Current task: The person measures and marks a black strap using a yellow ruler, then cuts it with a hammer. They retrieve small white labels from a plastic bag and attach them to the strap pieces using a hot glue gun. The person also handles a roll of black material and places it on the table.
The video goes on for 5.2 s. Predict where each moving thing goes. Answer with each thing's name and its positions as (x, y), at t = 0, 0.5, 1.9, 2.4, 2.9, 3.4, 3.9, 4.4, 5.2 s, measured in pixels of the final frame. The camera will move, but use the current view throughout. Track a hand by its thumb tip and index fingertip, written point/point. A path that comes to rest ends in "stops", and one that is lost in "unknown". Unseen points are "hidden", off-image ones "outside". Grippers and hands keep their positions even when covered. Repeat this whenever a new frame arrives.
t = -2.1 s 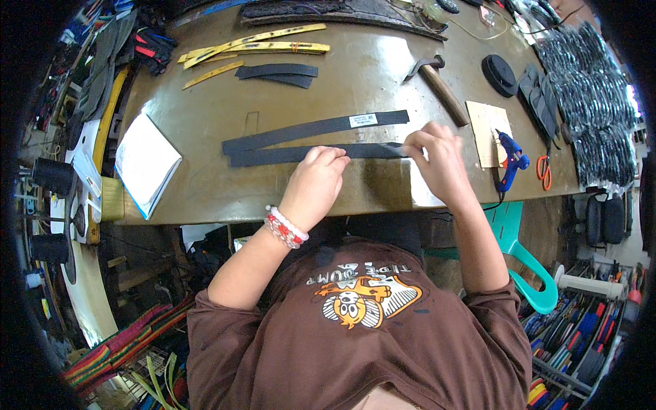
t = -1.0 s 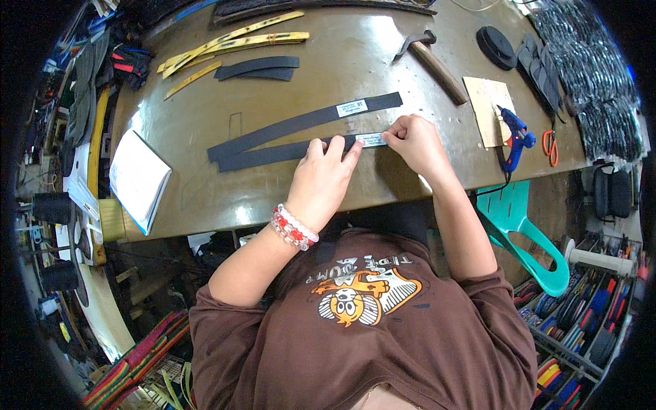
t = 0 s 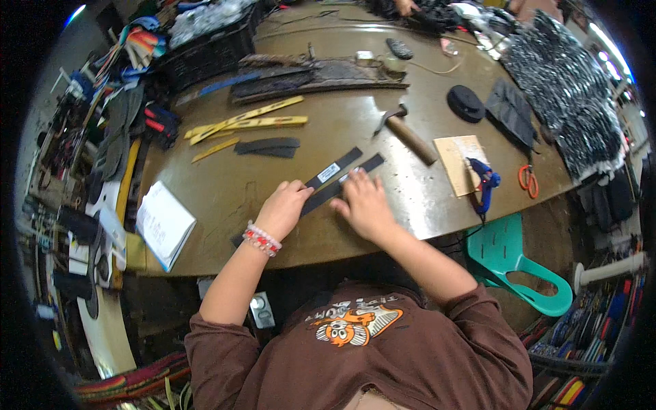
long black strap: (311, 186) (329, 193) (329, 175) stops
long black strap: (318, 200) (339, 191) (339, 174) stops
white printed label: (345, 178) (332, 147) (334, 135) stops
small black tag: hidden hidden hidden (288, 399) (338, 244) (366, 198) (298, 193) (298, 193) (332, 177)
small black tag: hidden hidden outside (271, 401) (309, 249) (343, 198) (269, 202) stops
left hand: (296, 201)/(308, 191) (328, 177)/(327, 169) outside outside/(268, 409) (321, 251)/(318, 245) (346, 201)/(341, 201) (265, 263)/(278, 246) outside (290, 199)/(289, 198)
right hand: (334, 203)/(348, 178) (333, 169)/(335, 145) outside (268, 405)/(272, 406) (333, 255)/(327, 246) (356, 191)/(355, 184) (287, 273)/(276, 265) (289, 366)/(277, 370) (507, 185)/(526, 188)

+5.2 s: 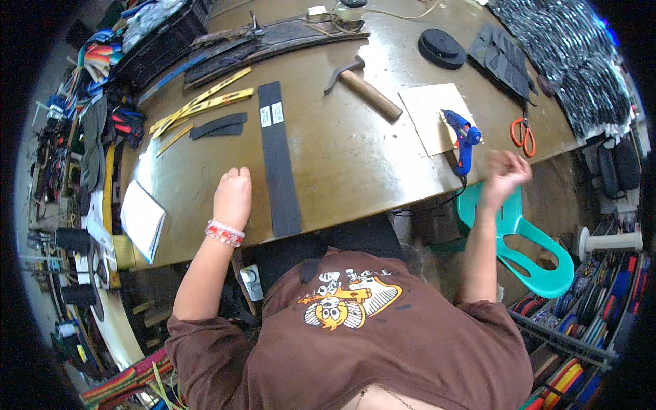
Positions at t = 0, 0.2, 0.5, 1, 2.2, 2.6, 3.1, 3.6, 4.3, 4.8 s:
long black strap: (271, 159) (271, 159) (271, 159) (271, 159) (271, 159) (269, 140) (264, 148) stops
long black strap: (284, 158) (284, 158) (284, 158) (284, 158) (284, 158) (288, 134) (292, 139) (292, 139) (286, 144) (286, 144)
small black tag: (268, 159) (276, 154) (289, 145) (273, 154) (303, 218) (321, 191) (306, 197) (305, 197) (304, 198) (300, 201)
small black tag: (217, 192) (217, 192) (217, 192) (217, 192) (217, 192) (217, 192) (217, 192) (217, 192) (223, 185) (227, 180)
blue hot glue gun: (464, 135) (479, 110) (380, 136) (319, 170) (458, 139) (458, 139) (458, 139) (458, 139) (458, 139) (467, 138)
left hand: (244, 182)/(242, 181) (267, 146)/(264, 140) (284, 147)/(290, 141) (268, 156)/(274, 148) (298, 217)/(312, 222) (306, 182)/(299, 148) (303, 191)/(301, 149) (303, 190)/(301, 149) (274, 177)/(266, 141) (226, 185)/(229, 174)
right hand: (492, 148)/(518, 152) (468, 124)/(477, 124) (386, 157)/(395, 146) (327, 184)/(344, 172) (315, 207)/(316, 200) (332, 189)/(337, 185) (318, 194)/(324, 190) (317, 197)/(324, 191) (323, 215)/(316, 198) (459, 145)/(479, 146)

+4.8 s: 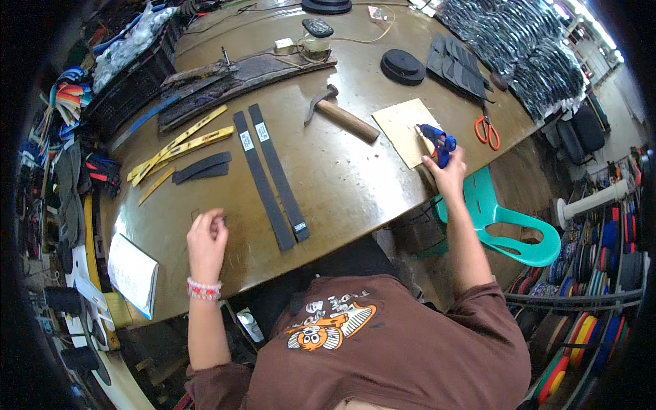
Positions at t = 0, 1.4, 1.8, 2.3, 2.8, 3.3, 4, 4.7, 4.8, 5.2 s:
long black strap: (261, 183) (261, 183) (261, 183) (261, 183) (264, 182) (265, 183) (264, 181) (270, 194) (269, 194) (254, 204)
long black strap: (278, 174) (278, 174) (278, 174) (278, 174) (278, 174) (278, 174) (278, 174) (278, 195) (276, 193) (252, 205)
white printed label: (262, 131) (262, 131) (262, 131) (262, 131) (262, 131) (262, 131) (262, 131) (277, 159) (277, 155) (259, 165)
small black tag: (222, 217) (292, 219) (325, 263) (327, 250) (315, 240) (304, 231) (291, 234) hidden hidden hidden
left hand: (219, 224)/(220, 212) (286, 224)/(281, 223) (320, 263)/(316, 261) (298, 270)/(298, 252) (297, 268)/(298, 248) (300, 270)/(300, 246) (305, 267)/(302, 252) (295, 270)/(293, 263) (291, 268)/(289, 262) (254, 219)/(271, 214)
right hand: (433, 151)/(450, 147) (447, 153)/(461, 153) (334, 258)/(333, 245) (338, 247)/(338, 241) (328, 256)/(328, 253) (317, 231)/(321, 228) (305, 238)/(299, 226) (310, 268)/(300, 253) (308, 266)/(297, 252) (256, 269)/(248, 261)

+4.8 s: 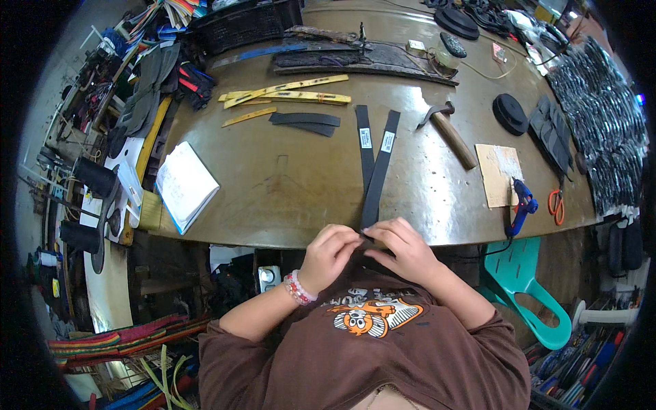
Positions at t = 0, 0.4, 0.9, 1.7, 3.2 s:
long black strap: (367, 172) (344, 175) (262, 215) hidden hidden
long black strap: (379, 174) (346, 174) (259, 214) hidden hidden
white printed label: (387, 141) (361, 142) (243, 174) hidden hidden
short black strap pieces: (305, 122) (305, 122) (299, 110) hidden hidden
roll of black webbing: (511, 112) (511, 112) (511, 112) (511, 112) (386, 143)
left hand: (356, 247)/(357, 241) (343, 187)/(360, 191) (265, 213)/(276, 201) (85, 304)/(87, 306) (381, 127)/(377, 97)
right hand: (372, 252)/(371, 235) (329, 233)/(324, 223) (308, 126)/(306, 116) (323, 205)/(316, 194) (401, 156)/(398, 89)

